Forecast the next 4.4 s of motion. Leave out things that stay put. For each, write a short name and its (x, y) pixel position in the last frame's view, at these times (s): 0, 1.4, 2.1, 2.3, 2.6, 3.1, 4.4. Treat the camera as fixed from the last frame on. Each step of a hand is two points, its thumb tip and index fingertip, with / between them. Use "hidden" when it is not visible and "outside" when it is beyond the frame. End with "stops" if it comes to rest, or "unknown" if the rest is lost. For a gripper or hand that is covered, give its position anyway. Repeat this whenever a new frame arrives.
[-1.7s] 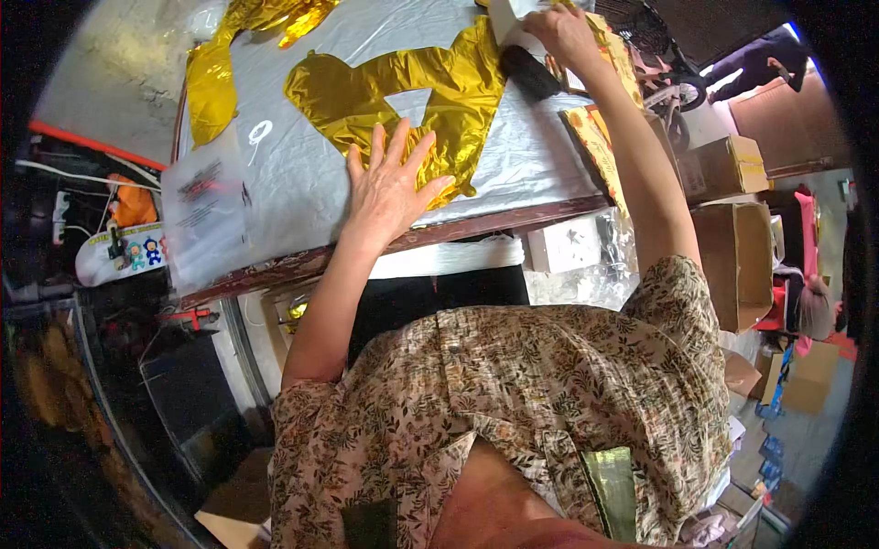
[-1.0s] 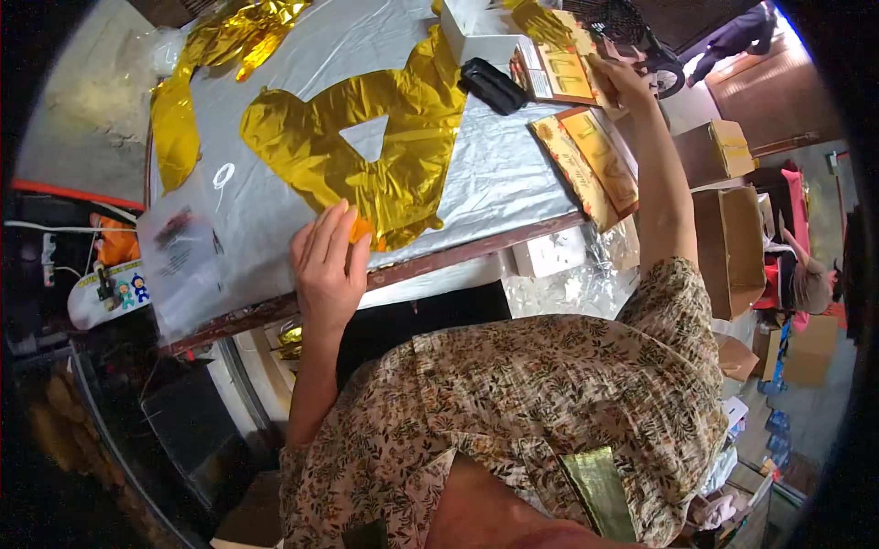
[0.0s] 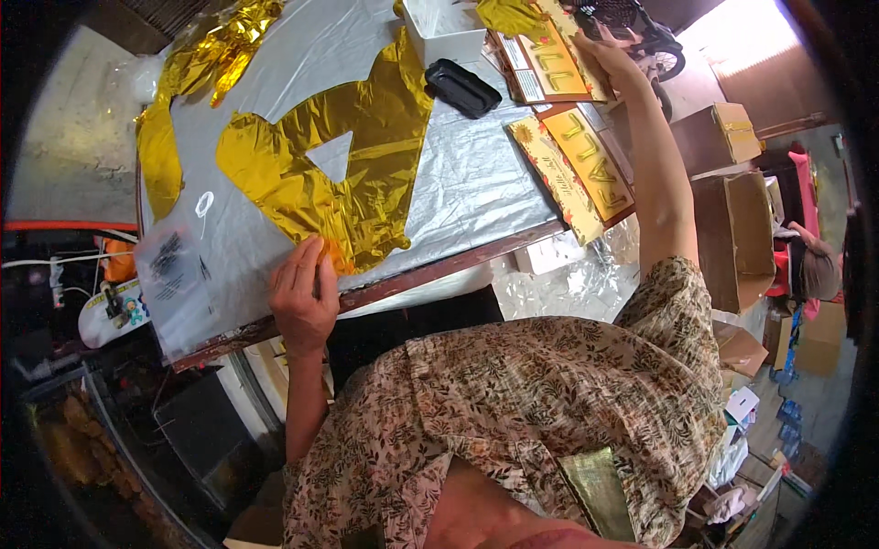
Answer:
stack of yellow and brown FALL cards: (552, 58) (695, 216) (715, 301) (694, 291) (679, 281) (660, 221) (540, 168)
left hand: (322, 260)/(318, 240) (576, 317)/(578, 214) (721, 315)/(721, 303) (717, 309)/(753, 286) (676, 327)/(681, 301) (622, 244)/(629, 156) (508, 238)/(461, 128)
right hand: (573, 39)/(573, 42) (738, 240)/(724, 217) (721, 311)/(713, 282) (711, 306)/(700, 274) (695, 295)/(686, 261) (680, 245)/(682, 225) (583, 155)/(552, 129)

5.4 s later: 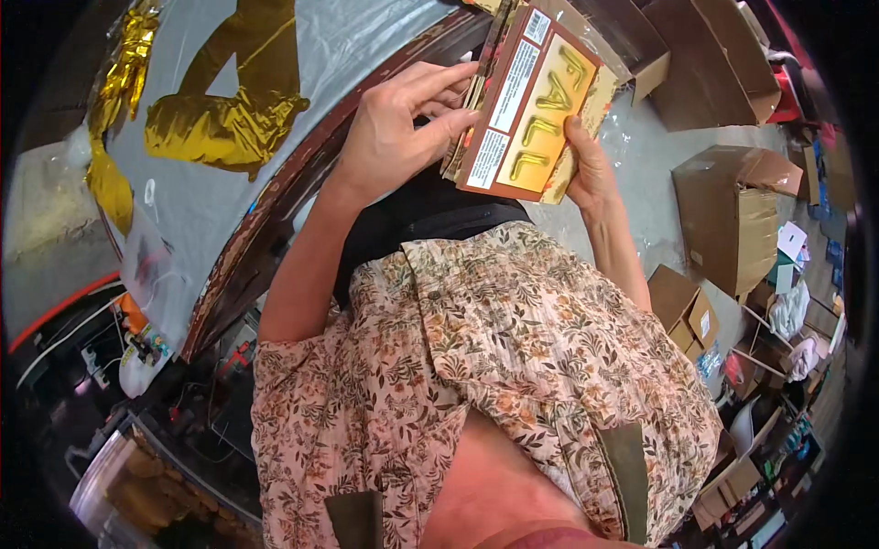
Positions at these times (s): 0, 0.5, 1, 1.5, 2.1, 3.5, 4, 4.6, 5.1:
stack of yellow and brown FALL cards: (538, 107) (564, 107) (565, 108) (572, 113) (577, 126) (615, 101) (585, 97) (572, 103) (562, 104)
left hand: (471, 117)/(474, 72) (496, 101)/(507, 69) (506, 100)/(508, 78) (518, 93)/(516, 80) (519, 101)/(522, 94) (581, 101)/(591, 49) (528, 74)/(527, 56) (498, 96)/(517, 62) (495, 110)/(502, 83)
right hand: (572, 119)/(547, 102) (594, 120)/(574, 107) unknown

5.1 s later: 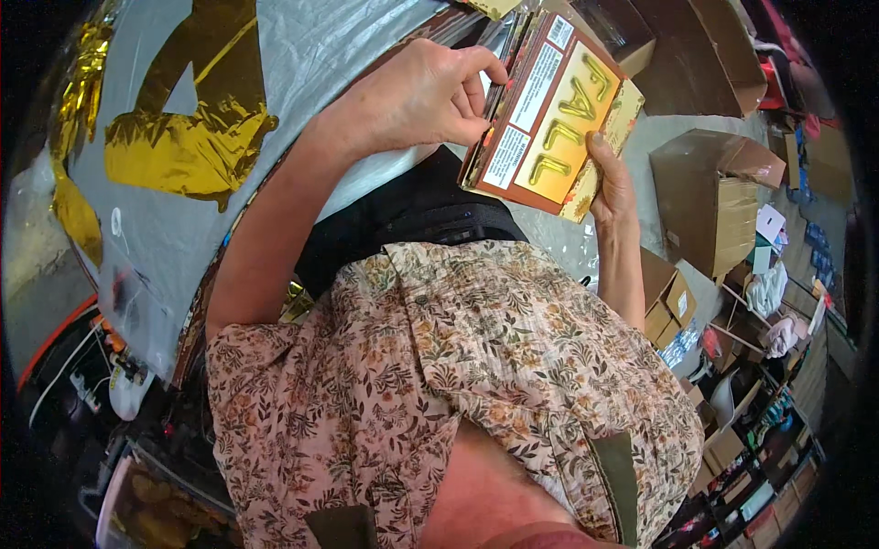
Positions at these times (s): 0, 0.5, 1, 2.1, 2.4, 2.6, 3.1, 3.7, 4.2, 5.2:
stack of yellow and brown FALL cards: (556, 113) (559, 112) (562, 106) (595, 107) (580, 101) (556, 64) outside (186, 12) (161, 31) outside
left hand: (487, 125)/(495, 93) (492, 108)/(493, 89) (494, 103)/(489, 95) (580, 145)/(585, 88) (550, 163)/(555, 95) (513, 143)/(500, 54) (256, 59)/(234, 41) (148, 68)/(176, 17) (149, 78)/(158, 32) (139, 53)/(166, 12)
right hand: (591, 134)/(575, 112) (594, 132)/(579, 108) (597, 128)/(581, 106) (619, 137)/(591, 105) (611, 140)/(588, 103) (595, 110)/(581, 69) outside (268, 22)/outside (255, 12)/outside (338, 11)/outside

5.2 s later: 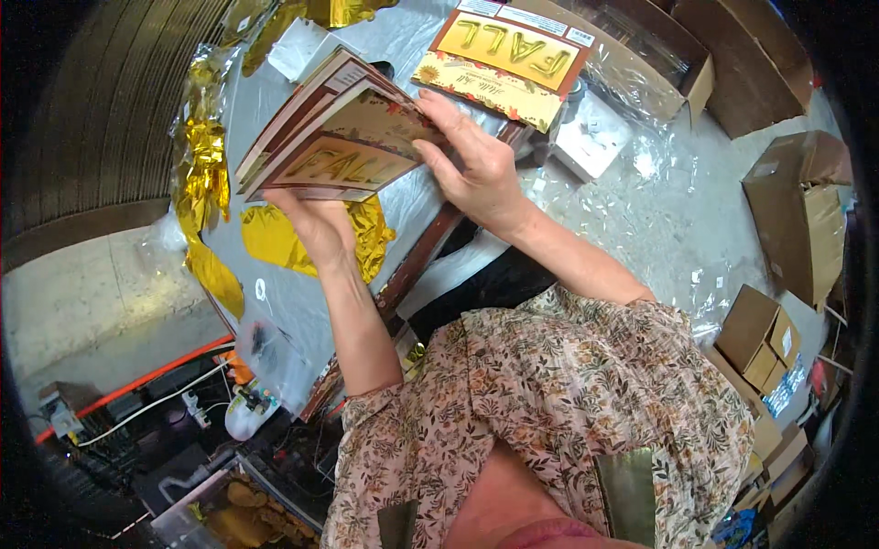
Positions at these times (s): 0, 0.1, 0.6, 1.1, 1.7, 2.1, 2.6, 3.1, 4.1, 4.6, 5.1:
stack of yellow and brown FALL cards: (341, 135) (340, 132) (341, 139) (344, 139) (341, 147) (345, 155) (365, 134) (366, 137) (322, 132) (380, 98) (376, 117)
left hand: (274, 188)/(281, 143) (261, 196)/(274, 144) (258, 210)/(265, 153) (253, 218)/(270, 152) (263, 219)/(267, 162) (250, 248)/(264, 172) (290, 170)/(317, 132) (326, 156)/(343, 148) (345, 204)/(319, 162) (377, 165)/(343, 134) (388, 168)/(332, 152)
right hand: (422, 147)/(423, 101) (422, 154)/(425, 104) (432, 179)/(438, 124) (434, 190)/(435, 143) (432, 182)/(436, 132) (427, 168)/(429, 131) (428, 117)/(417, 104) (524, 15)/(505, 6) (340, 219)/(325, 218) (407, 97)/(406, 66) (396, 130)/(392, 101)

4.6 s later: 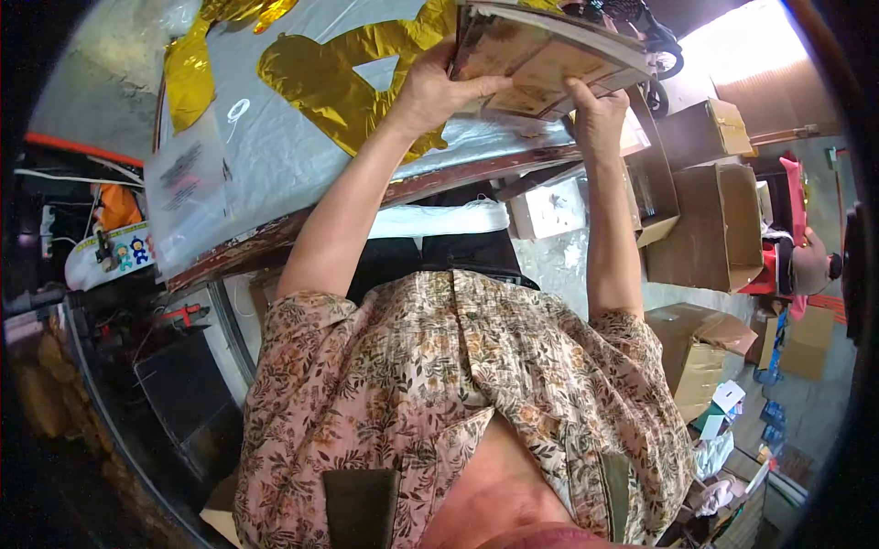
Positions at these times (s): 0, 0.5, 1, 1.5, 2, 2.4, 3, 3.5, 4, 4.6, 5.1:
stack of yellow and brown FALL cards: (547, 62) (513, 66) (588, 92) (633, 172) (629, 195) (620, 195) (629, 192) (623, 198) (635, 204) (628, 209) (662, 218)
left hand: (507, 91)/(490, 53) (486, 100)/(449, 54) (544, 92)/(530, 41) (605, 180)/(612, 131) (612, 223)/(615, 156) (593, 230)/(602, 149) (573, 182)/(581, 172) (575, 178)/(588, 172) (587, 187)/(598, 180) (576, 198)/(574, 192) (549, 235)/(556, 229)
right hand: (563, 78)/(569, 64) (520, 85)/(527, 69) (611, 90)/(596, 81) (644, 191)/(629, 168) (633, 210)/(617, 192) (629, 215)/(613, 192) (641, 217)/(628, 194) (638, 224)/(627, 202) (641, 229)/(636, 206) (636, 229)/(637, 204) (673, 240)/(668, 220)

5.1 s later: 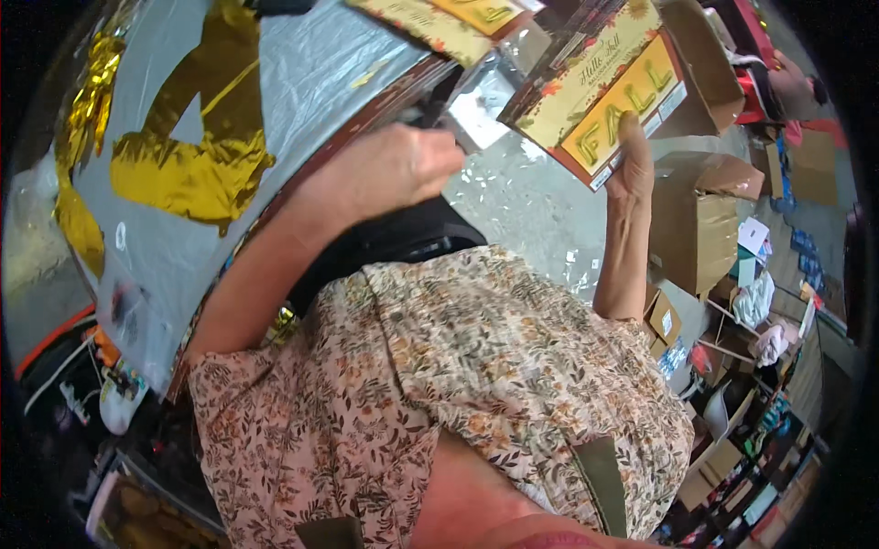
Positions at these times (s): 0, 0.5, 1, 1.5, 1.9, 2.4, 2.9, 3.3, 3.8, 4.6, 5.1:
stack of yellow and brown FALL cards: (599, 91) (617, 95) (593, 100) (586, 94) (566, 99) (546, 113) (528, 125) stops
left hand: (448, 181)/(452, 171) (531, 95)/(537, 73) (514, 107)/(520, 92) (478, 142)/(474, 132) (510, 130)/(516, 84) (492, 143)/(501, 98) (454, 141)/(473, 96) (455, 147)/(460, 109) (453, 134)/(457, 109) (462, 121)/(459, 106) (455, 117)/(456, 108)
right hand: (622, 116)/(609, 89) (638, 124)/(628, 95) (620, 124)/(604, 91) (608, 122)/(597, 88) (591, 131)/(583, 94) (575, 136)/(569, 99) (561, 136)/(550, 105) (557, 141)/(547, 109) (557, 136)/(547, 108) (560, 140)/(552, 107) (559, 143)/(551, 109)

